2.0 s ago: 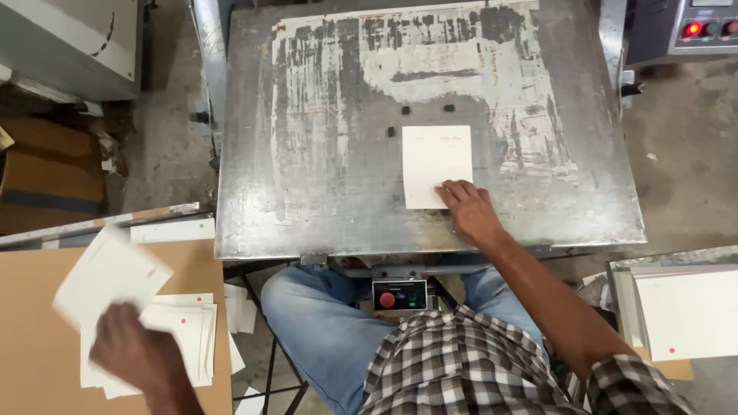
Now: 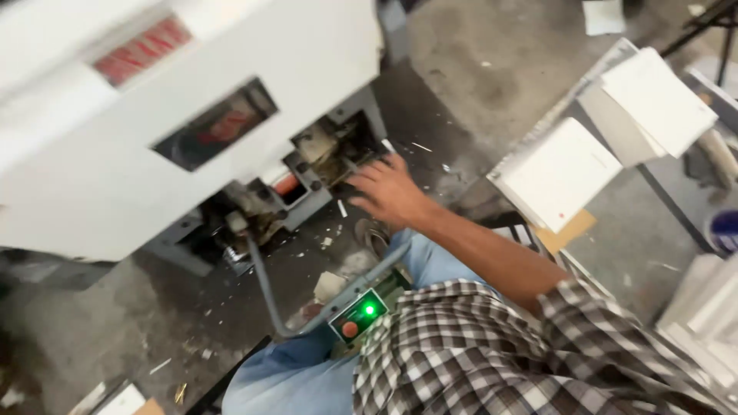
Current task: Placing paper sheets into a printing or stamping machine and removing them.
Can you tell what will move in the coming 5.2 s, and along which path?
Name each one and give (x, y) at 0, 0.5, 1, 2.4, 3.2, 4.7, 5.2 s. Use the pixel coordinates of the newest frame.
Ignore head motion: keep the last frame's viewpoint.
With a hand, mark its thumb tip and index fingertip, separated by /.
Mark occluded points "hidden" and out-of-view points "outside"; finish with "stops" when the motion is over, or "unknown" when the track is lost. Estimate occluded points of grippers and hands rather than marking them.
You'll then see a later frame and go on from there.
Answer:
white printed paper sheet: hidden hidden hidden (133, 410) outside hidden hidden
white printed paper sheet: (562, 173) (565, 177) (574, 179) (318, 197) (306, 198) hidden hidden
white printed paper sheet: hidden hidden hidden (579, 185) (579, 185) (579, 185) (575, 171)
right hand: (357, 203)/(352, 183) (537, 227)/(557, 197) (553, 225)/(558, 193) (356, 223)/(332, 211) (340, 236)/(319, 210) (481, 209)/(489, 181) (551, 219)/(562, 180)

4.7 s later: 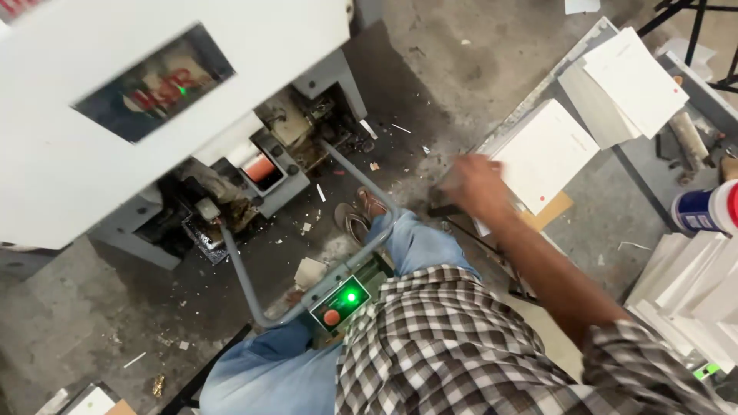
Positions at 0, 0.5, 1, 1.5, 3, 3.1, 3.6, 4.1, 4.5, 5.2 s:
white printed paper sheet: hidden hidden hidden (258, 178) outside outside outside hidden hidden hidden
white printed paper sheet: (544, 154) (540, 145) (542, 151) (561, 153) (267, 182) (266, 181) (263, 189) (207, 144) hidden hidden
white printed paper sheet: hidden hidden hidden hidden (541, 163) (541, 163) (541, 163) (541, 163) (541, 163) (542, 147)
right hand: (447, 190)/(454, 160) (517, 196)/(529, 155) (523, 201)/(525, 162) (553, 184)/(546, 173) (316, 203)/(288, 195) (317, 203)/(288, 195) (283, 222)/(272, 188) (225, 170)/(221, 136) (428, 186)/(430, 159) (521, 198)/(528, 158)

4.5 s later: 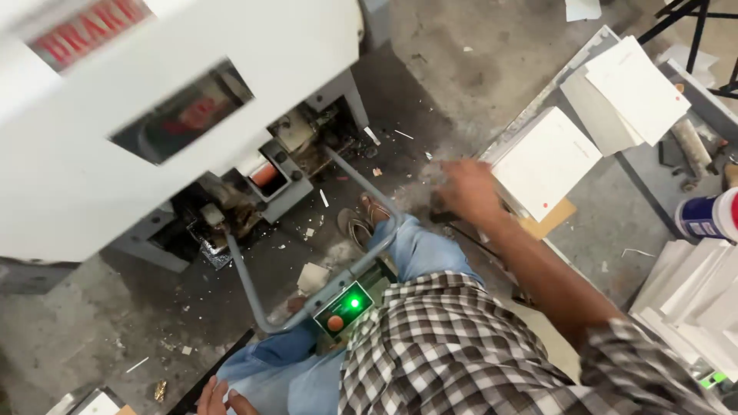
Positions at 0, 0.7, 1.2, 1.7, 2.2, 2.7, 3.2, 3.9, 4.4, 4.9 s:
white printed paper sheet: hidden hidden hidden (257, 208) (215, 279) outside outside outside stops
white printed paper sheet: (547, 163) (552, 156) (544, 161) (578, 139) (335, 163) (271, 192) (273, 192) (271, 196) hidden hidden
white printed paper sheet: hidden hidden hidden (545, 184) (545, 184) (545, 184) (545, 184) (545, 184) (545, 184) (558, 159)
left hand: (231, 390)/(220, 384) (239, 377)/(234, 369) (251, 330)/(250, 315) (313, 229)/(283, 208) (250, 269)/(250, 246) outside outside outside unknown
right hand: (438, 193)/(440, 166) (529, 206)/(537, 166) (527, 209)/(532, 174) (583, 168)/(581, 164) (388, 183)/(368, 169) (323, 210)/(296, 203) (323, 213)/(295, 203) (273, 215)/(269, 176) (299, 192)/(291, 168) (520, 207)/(543, 172)

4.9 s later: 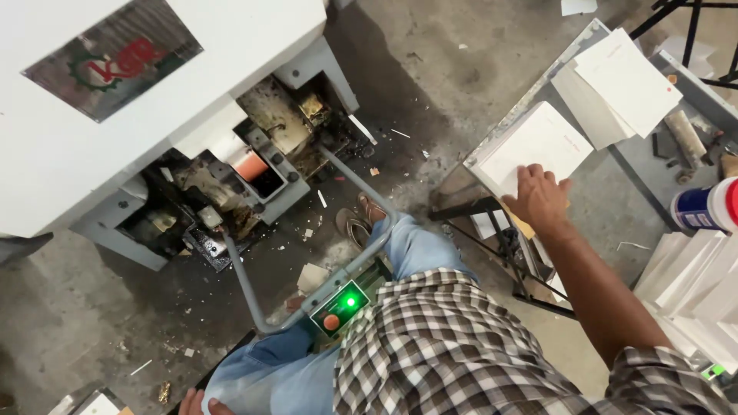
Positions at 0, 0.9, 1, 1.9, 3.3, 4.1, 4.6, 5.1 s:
white printed paper sheet: hidden hidden (187, 94) (222, 250) outside hidden hidden hidden
white printed paper sheet: (536, 151) (552, 157) (550, 163) (305, 173) (252, 192) hidden hidden hidden
white printed paper sheet: hidden hidden hidden (540, 167) (540, 167) (540, 167) (541, 144) (551, 149)
left hand: (207, 397)/(196, 393) (237, 314)/(231, 294) (251, 270)/(247, 254) (231, 273)/(234, 250) outside unknown
right hand: (503, 201)/(526, 166) (533, 200)/(530, 179) (540, 201)/(536, 182) (363, 187)/(341, 175) (311, 206)/(288, 199) (289, 173)/(278, 152) (509, 199)/(535, 160) (527, 200)/(533, 167)

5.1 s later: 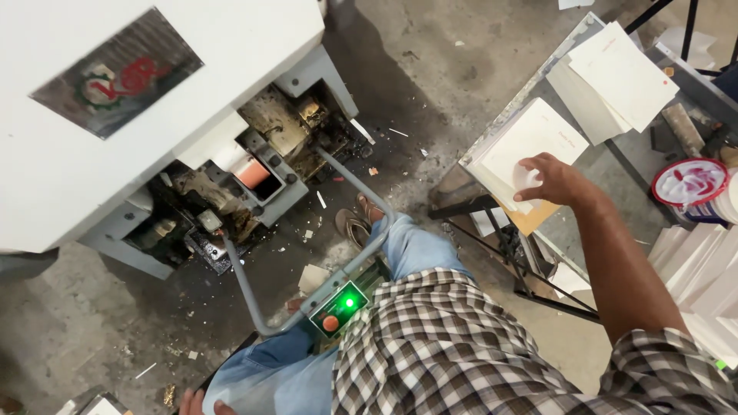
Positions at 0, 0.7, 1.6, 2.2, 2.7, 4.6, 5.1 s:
white printed paper sheet: hidden (230, 184) (163, 310) outside outside hidden outside
white printed paper sheet: (536, 148) (550, 149) (291, 194) (254, 196) (257, 203) hidden (185, 124)
white printed paper sheet: hidden hidden (526, 178) (526, 178) (526, 178) (541, 141) (540, 145)
left hand: (214, 397)/(196, 392) (290, 229)/(269, 207) (172, 359)/(171, 327) outside outside unknown
right hand: (515, 200)/(520, 166) (542, 189)/(537, 175) (340, 213)/(314, 200) (308, 216)/(281, 206) (300, 236)/(278, 206) (518, 190)/(522, 160) (523, 190)/(526, 164)

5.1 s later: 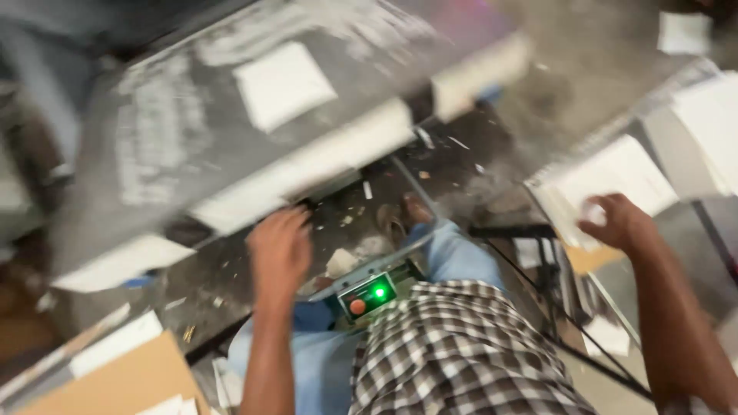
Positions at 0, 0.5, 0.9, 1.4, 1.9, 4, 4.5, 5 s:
white printed paper sheet: (284, 86) (323, 161) (308, 187) outside outside hidden outside outside
white printed paper sheet: (613, 184) (653, 149) (431, 116) (324, 163) (317, 160) hidden (290, 48) (332, 163)
white printed paper sheet: hidden (594, 202) (594, 202) (594, 202) (594, 202) (622, 183) (631, 196) (636, 130)
left hand: (303, 231)/(303, 213) (345, 202)/(343, 185) (312, 210)/(316, 193) outside outside unknown
right hand: (579, 227)/(590, 202) (641, 189)/(638, 189) (475, 151)/(466, 140) (370, 190)/(344, 178) (363, 192)/(339, 177) (577, 221)/(589, 202) (602, 227)/(599, 216) (643, 168)/(632, 165)

